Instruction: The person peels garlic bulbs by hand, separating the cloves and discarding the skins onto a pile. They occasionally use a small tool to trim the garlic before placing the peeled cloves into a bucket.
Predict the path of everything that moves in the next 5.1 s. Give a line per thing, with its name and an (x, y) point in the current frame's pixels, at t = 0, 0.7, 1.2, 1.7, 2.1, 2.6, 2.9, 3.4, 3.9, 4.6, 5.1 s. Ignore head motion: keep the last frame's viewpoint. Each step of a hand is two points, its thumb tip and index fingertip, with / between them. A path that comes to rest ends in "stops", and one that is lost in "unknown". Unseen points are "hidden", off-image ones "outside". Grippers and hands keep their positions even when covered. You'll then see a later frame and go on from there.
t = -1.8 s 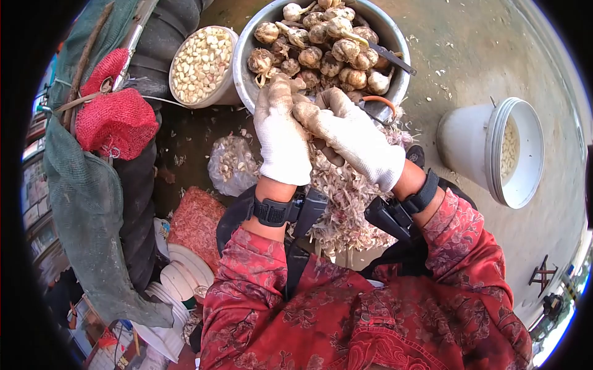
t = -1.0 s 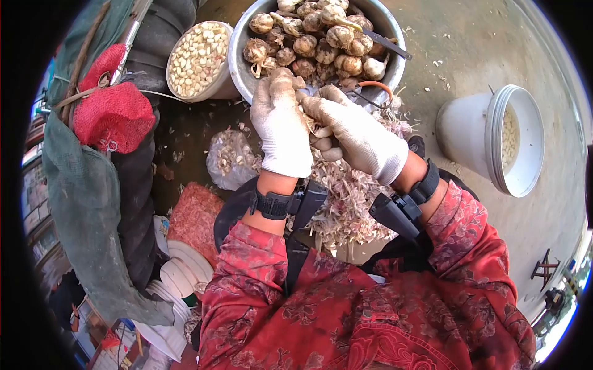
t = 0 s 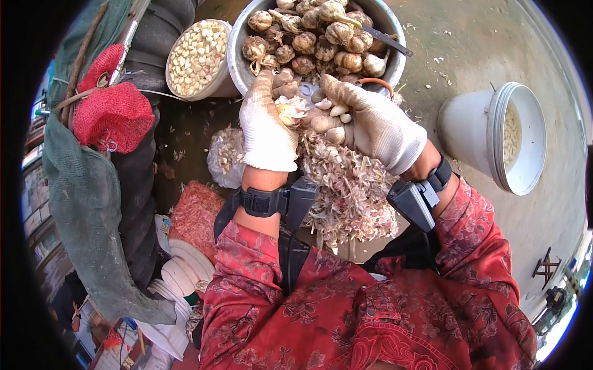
partly peeled garlic bulb: (291, 109) (314, 140) (322, 140) (319, 134) (321, 138) (323, 136) (323, 135) (320, 133) (319, 128) (344, 129) (338, 127)
handful of peeled garlic cloves: (335, 110) (337, 107) (356, 114) (337, 89) (338, 90) (339, 90) (340, 90) (342, 94) (376, 92) hidden hidden
left hand: (262, 75)/(282, 78) (332, 86)/(344, 92) (333, 98)/(338, 99) (315, 89)/(324, 88) (327, 95)/(335, 92) (323, 93)/(326, 92) (322, 85)/(331, 90) (316, 84)/(328, 88) (305, 86)/(317, 83) (332, 81)/(339, 79) (325, 74)/(346, 85)
right hand: (333, 79)/(316, 94) (343, 83)/(335, 101) (344, 87)/(340, 100) (347, 74)/(345, 90) (344, 77)/(341, 90) (353, 76)/(349, 79) (354, 75)/(346, 78) (352, 77)/(338, 83) (388, 65)/(368, 70) (546, 107)/(527, 80) (350, 132)/(345, 121)

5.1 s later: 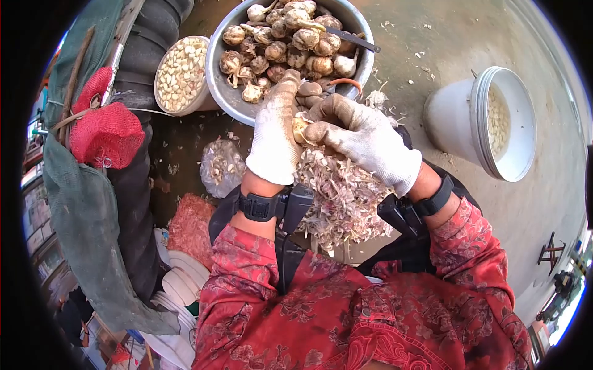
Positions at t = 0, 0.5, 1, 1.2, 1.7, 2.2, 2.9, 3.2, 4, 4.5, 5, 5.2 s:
partly peeled garlic bulb: (303, 129) (310, 82) (307, 92) (306, 95) (309, 97) (314, 103) (315, 111) (318, 112) (315, 96) (316, 101) (317, 113) (319, 113)
left hand: (288, 80)/(310, 89) (318, 96)/(317, 82) (317, 104)/(318, 86) (318, 107)/(322, 91) (319, 109)/(320, 86) (316, 116)/(323, 88) (314, 121)/(324, 86) (318, 119)/(320, 86) (307, 110)/(312, 87) (302, 114)/(307, 84) (319, 120)/(325, 86) (311, 119)/(322, 84)
right hand: (311, 133)/(309, 123) (329, 100)/(328, 94) (319, 92)/(327, 90) (318, 98)/(321, 89) (328, 88)/(325, 95) (317, 108)/(321, 96) (320, 106)/(316, 99) (324, 98)/(319, 95) (332, 96)/(321, 99) (336, 85)/(328, 97) (321, 106)/(317, 102) (325, 103)/(321, 101)

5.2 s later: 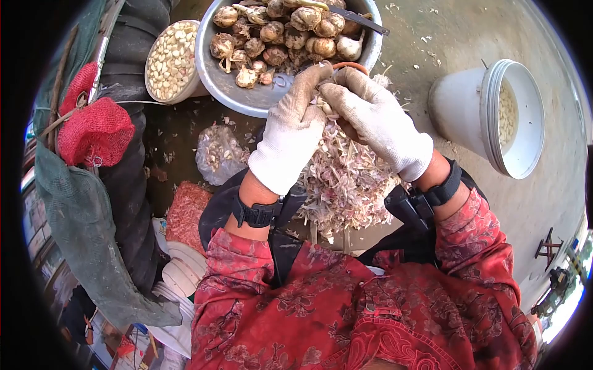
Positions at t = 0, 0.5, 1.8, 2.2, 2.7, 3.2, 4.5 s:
partly peeled garlic bulb: (321, 102) (324, 96) (308, 87) (309, 88) (319, 83) (324, 90) (333, 92)
handful of peeled garlic cloves: hidden (356, 115) hidden (333, 104) (362, 115) hidden (361, 106)
left hand: (312, 107)/(324, 68) (322, 100)/(325, 69) (297, 98)/(307, 72) (303, 101)/(312, 75) (315, 103)/(318, 81) (325, 102)/(322, 81) (336, 106)/(336, 90)
right hand: (329, 91)/(324, 87) (339, 86)/(335, 102) (330, 103)/(326, 89) (323, 117)/(316, 98) (346, 81)/(337, 94) (338, 78)/(335, 82) (346, 76)/(347, 100)

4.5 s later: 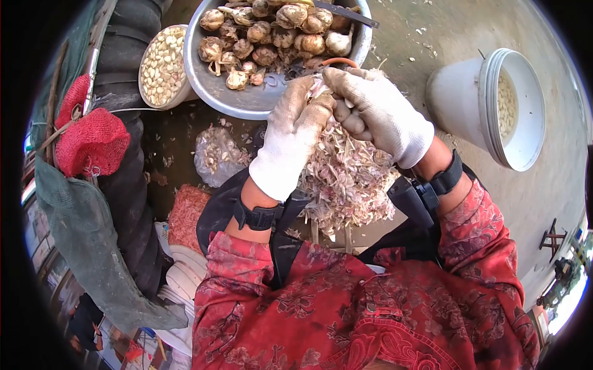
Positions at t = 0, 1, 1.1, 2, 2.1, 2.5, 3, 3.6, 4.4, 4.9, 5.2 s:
partly peeled garlic bulb: (320, 90) (325, 111) (320, 113) (314, 126) (312, 127) (302, 116) (301, 101) (304, 100) (290, 130) hidden hidden
handful of peeled garlic cloves: (349, 104) hidden hidden hidden hidden (339, 99) (341, 94) (337, 96) (341, 86) (333, 86) (328, 89)
left hand: (324, 105)/(324, 88) (317, 96)/(326, 105) (309, 93)/(323, 105) (303, 106)/(314, 99) (302, 107)/(312, 102) (287, 98)/(304, 98) (299, 104)/(309, 91) (301, 104)/(307, 98) (277, 107)/(290, 110) (337, 116)/(310, 106) (332, 119)/(316, 102)
right hand: (331, 72)/(334, 98) (328, 75)/(326, 98) (332, 73)/(333, 101) (326, 75)/(325, 96) (323, 79)/(322, 100) (311, 100)/(306, 100) (315, 95)/(315, 88) (308, 98)/(310, 91) (357, 44)/(317, 57) (356, 48)/(322, 55) (349, 54)/(318, 64)

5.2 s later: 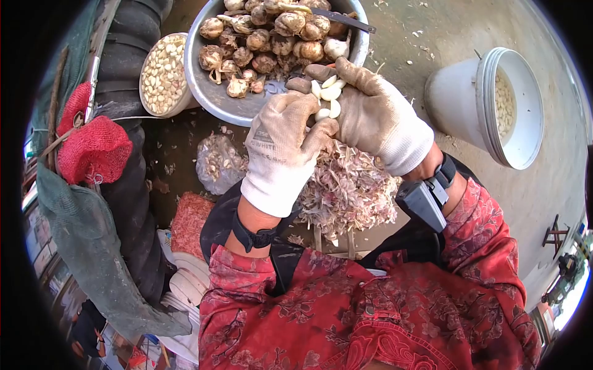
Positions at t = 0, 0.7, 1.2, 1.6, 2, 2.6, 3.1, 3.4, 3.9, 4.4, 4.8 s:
handful of peeled garlic cloves: (327, 96) (308, 110) (316, 114) (323, 117) (329, 119) (390, 77) hidden hidden hidden hidden hidden
garlic bulb with short stem: (237, 88) (237, 88) (237, 88) (237, 88) (237, 88) (237, 88) (237, 88) (237, 88) (249, 93) (248, 85) (234, 78)
orange-handled scissors: (326, 74) (326, 74) (326, 74) (326, 74) (326, 74) (326, 74) (326, 74) (326, 74) (314, 73) (301, 72) (291, 71)
left hand: (332, 125)/(316, 109) (309, 113)/(300, 102) (314, 125)/(306, 116) (312, 124)/(311, 123) (301, 115)/(302, 122) (294, 104)/(300, 114) (313, 97)/(311, 93) (232, 83)/(222, 80) (247, 91)/(226, 85) (249, 94)/(230, 88) (241, 94)/(219, 70)
right hand: (347, 61)/(317, 71) (307, 93)/(307, 108) (309, 106)/(305, 104) (305, 104)/(314, 109) (322, 89)/(310, 100) (422, 39)/(373, 46) (504, 43)/(493, 34) (341, 36)/(345, 47) (306, 81)/(311, 76) (307, 73)/(309, 71) (285, 68)/(295, 70)

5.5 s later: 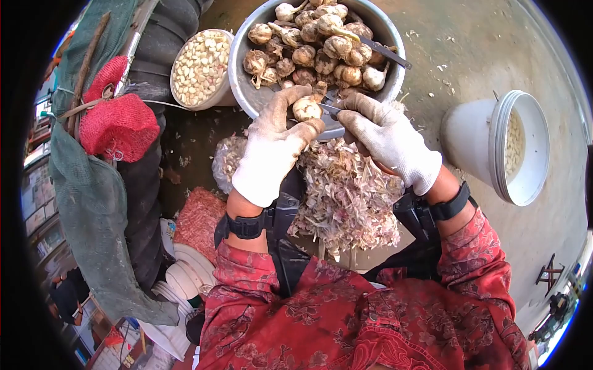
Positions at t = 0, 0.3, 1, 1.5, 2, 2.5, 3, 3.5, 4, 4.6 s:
garlic bulb with short stem: (307, 109) (317, 112) (328, 131) (329, 135) (315, 124) (322, 133) (328, 140) (330, 133) (322, 126) (331, 134)
orange-handled scissors: (347, 120) (351, 123) (373, 161) (360, 157) (347, 153) (348, 129) (384, 175) (372, 152) (362, 133) (377, 166)
left hand: (313, 126)/(305, 93) (325, 129)/(317, 96) (321, 110)/(338, 115) (320, 111)/(333, 127) (301, 100)/(325, 110) (309, 103)/(327, 111) (321, 110)/(337, 121) (316, 108)/(337, 108) (304, 98)/(335, 115) (316, 101)/(332, 125)
right hand: (346, 117)/(339, 115) (352, 121)/(348, 120) (334, 128)/(324, 127) (332, 138)/(324, 143) (331, 170)/(331, 143) (349, 131)/(346, 131) (339, 138)/(332, 146) (333, 153)/(333, 156) (348, 141)/(354, 136) (350, 131)/(343, 135)

